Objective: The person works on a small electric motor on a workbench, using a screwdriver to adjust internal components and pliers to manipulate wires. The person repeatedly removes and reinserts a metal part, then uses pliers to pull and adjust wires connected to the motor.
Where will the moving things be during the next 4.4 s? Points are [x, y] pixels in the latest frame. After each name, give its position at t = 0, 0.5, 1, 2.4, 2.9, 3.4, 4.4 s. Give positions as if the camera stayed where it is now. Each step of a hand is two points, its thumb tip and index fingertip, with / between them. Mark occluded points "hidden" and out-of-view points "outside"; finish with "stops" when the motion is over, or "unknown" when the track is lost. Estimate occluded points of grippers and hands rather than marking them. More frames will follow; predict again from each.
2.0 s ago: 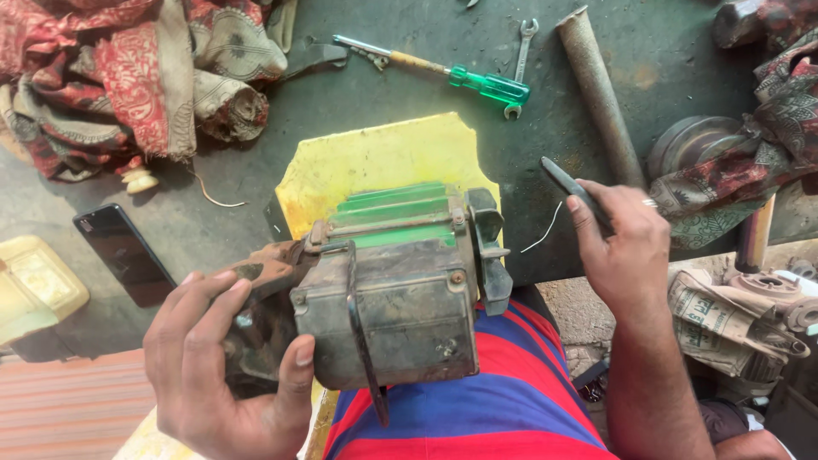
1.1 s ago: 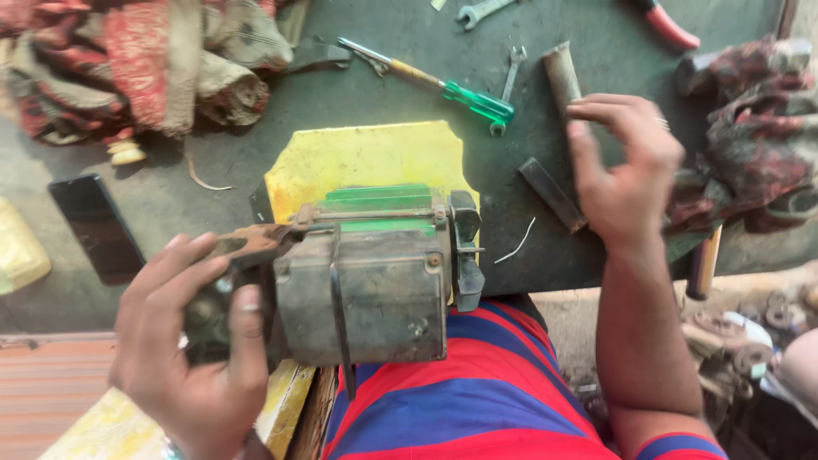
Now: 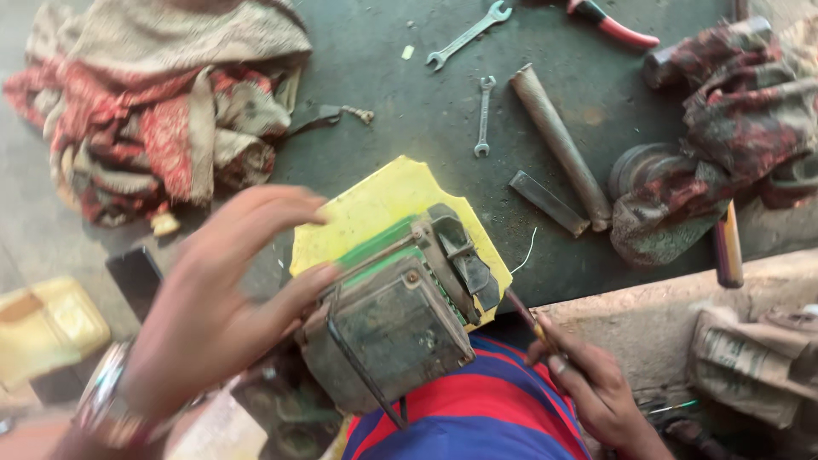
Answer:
small electric pump motor: [381, 330] [395, 303] [399, 284] [397, 284] [396, 274] [397, 273] [396, 281]
green-handled screwdriver: [542, 335] [505, 349] [494, 335] [498, 341] [498, 352] stops
left hand: [328, 278]/[311, 225] [458, 224]/[456, 206] [455, 210]/[451, 204] [452, 202]/[457, 202] [458, 218]/[450, 207] [443, 204]/[443, 201] [443, 204]/[445, 202]
right hand: [557, 365]/[543, 318] [515, 391]/[505, 342] [503, 377]/[498, 341] [511, 386]/[503, 341] [502, 371]/[492, 363] [496, 356]/[481, 353] [503, 370]/[487, 370]

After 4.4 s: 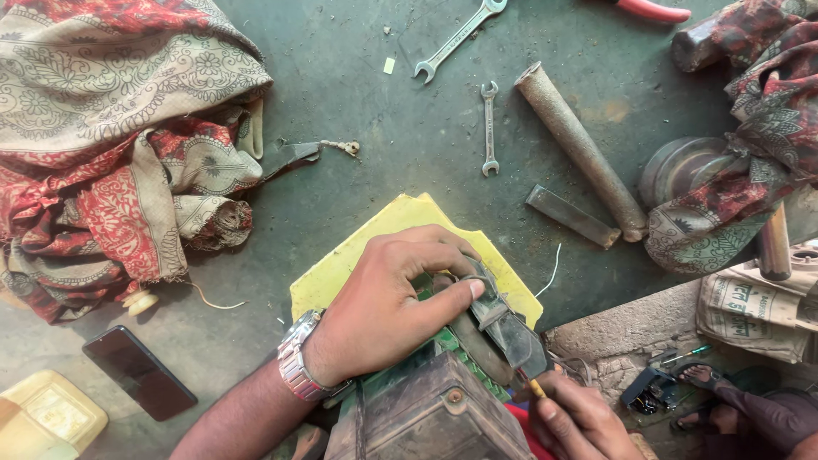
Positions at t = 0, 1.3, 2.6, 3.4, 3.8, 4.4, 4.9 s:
small electric pump motor: [437, 396] [419, 395] [426, 418] [389, 378] [397, 390] [406, 394] [407, 405]
green-handled screwdriver: [541, 395] [531, 386] [514, 248] [510, 262] stops
dark greasy red-grey rag: [754, 141] [754, 141] [754, 141] outside [661, 88] [726, 178] [582, 60]
left hand: [472, 290]/[471, 278] [466, 292]/[467, 280] outside [344, 446]/[271, 455] [350, 454]/outside [360, 458]/outside outside
right hand: [547, 403]/[529, 401] [533, 396]/[529, 407] [507, 205]/[497, 157] outside outside outside [812, 21]/outside

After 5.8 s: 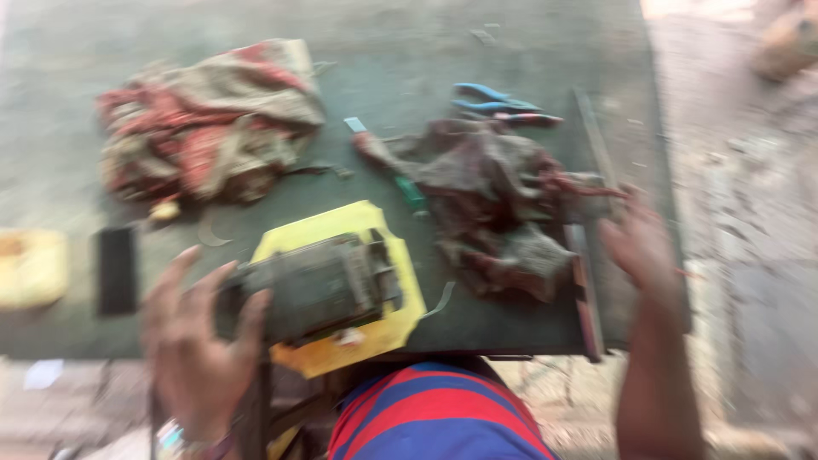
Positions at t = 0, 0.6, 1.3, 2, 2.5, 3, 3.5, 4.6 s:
small electric pump motor: [320, 291] [320, 291] [309, 309] [334, 310] [325, 319] [329, 319] stops
long rusty screwdriver: [603, 166] [698, 454] [469, 411] [430, 412] [424, 429] [414, 440] [414, 434] [405, 443]
left hand: [268, 296]/[231, 270] [285, 231]/[305, 188] [391, 256]/[388, 260] [407, 258]/[413, 263] [404, 249]/[402, 257] [401, 249]/[397, 256] [402, 246]/[396, 256] [398, 240]/[393, 250]
right hand: [609, 223]/[629, 184] outside [464, 438]/[469, 420] outside/[438, 436] outside/[433, 454] outside outside outside

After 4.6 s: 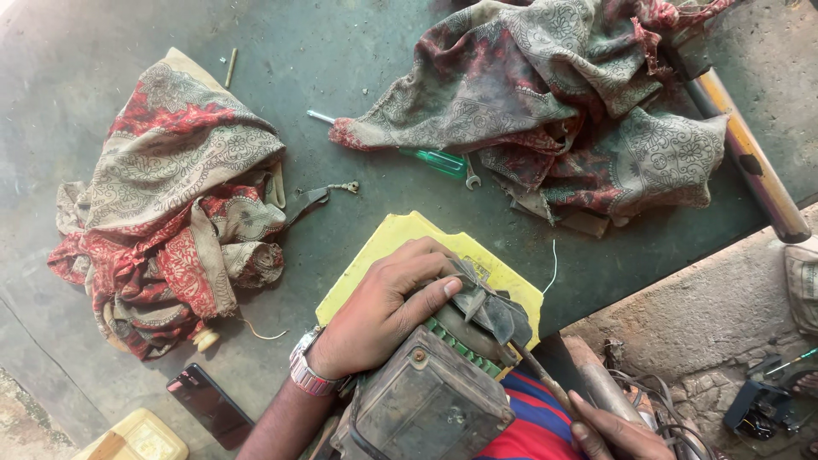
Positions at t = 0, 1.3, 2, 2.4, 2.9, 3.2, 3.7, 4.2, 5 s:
small electric pump motor: [432, 390] [432, 394] [424, 397] [426, 400] [421, 379] [422, 388] [418, 381] [405, 389] [413, 379]
long rusty screwdriver: [553, 387] [565, 390] [602, 411] [576, 400] [577, 397] [574, 395] [570, 397] [565, 403] [566, 389]
left hand: [456, 287]/[453, 286] [456, 289]/[455, 288] [461, 294]/[464, 268] [459, 306]/[499, 277] [460, 280]/[459, 271] [460, 279]/[467, 257] [461, 283]/[465, 244] [467, 289]/[480, 278] [461, 281]/[472, 272]
right hand: [577, 424]/[576, 396] [617, 441]/[600, 406] [651, 459]/[641, 424] [618, 458]/[606, 415] [605, 447]/[598, 399] [608, 450]/[597, 403] [612, 459]/[602, 408] [607, 443]/[591, 390] [585, 423]/[585, 391]

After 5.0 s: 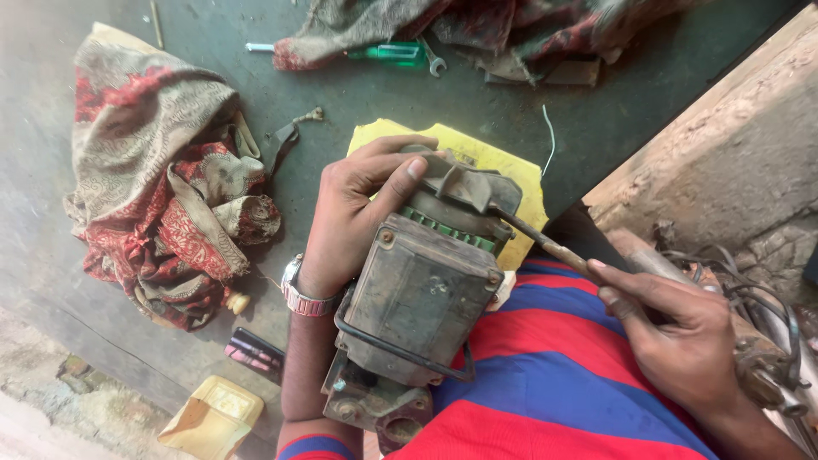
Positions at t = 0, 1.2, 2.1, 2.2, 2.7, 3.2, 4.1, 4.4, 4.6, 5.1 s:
small electric pump motor: [415, 294] [405, 288] [414, 283] [412, 286] [392, 285] stops
long rusty screwdriver: [566, 256] [757, 85] outside outside outside [529, 167] stops
short white wire piece: [552, 141] [552, 141] [552, 141] [552, 141] [552, 141] [548, 159] [539, 194] [534, 190] [535, 176] [546, 198]
left hand: [420, 167]/[435, 158] [426, 195]/[411, 167] [422, 157]/[417, 154] [416, 159]/[411, 154] [444, 395]/[408, 363] [601, 358]/[613, 336] [594, 367]/[585, 342] [613, 366]/[604, 350] [627, 356]/[619, 344] [624, 360]/[620, 346]
right hand: [607, 296]/[599, 262] [739, 167]/[745, 111] [635, 30]/outside [631, 29]/outside [546, 105]/[558, 105] [529, 144]/[535, 124] [563, 286]/[561, 285] [556, 264]/[563, 265] [547, 217]/[554, 221] [586, 237]/[575, 235]

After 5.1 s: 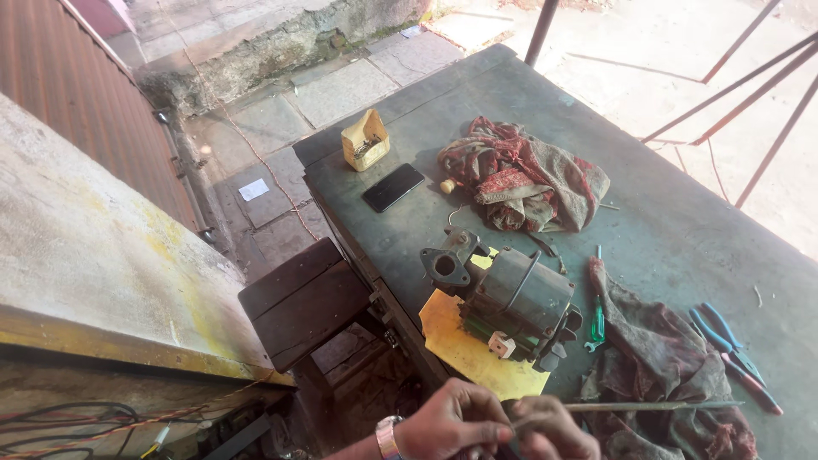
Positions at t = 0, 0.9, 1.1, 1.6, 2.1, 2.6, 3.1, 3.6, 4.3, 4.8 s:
short white wire piece: [531, 422] [519, 428] [535, 440] [514, 441] [498, 437] [494, 432] outside [531, 446] [532, 407] [510, 377]
left hand: [503, 434]/[501, 436] [496, 444]/[494, 448] [517, 454]/[511, 456] [488, 446]/[488, 449] [453, 435]/[457, 435] [455, 427]/[460, 431] [497, 429]/[501, 429] [543, 448]/[550, 441] [538, 385]/[547, 378] [515, 354]/[530, 344]
right hand: [538, 436]/[528, 431] [609, 419]/[582, 414] [536, 443]/[530, 431] [533, 436]/[535, 422] [483, 434]/[477, 433] [482, 423]/[480, 423] [562, 451]/[549, 444] [538, 454]/[542, 451] outside outside

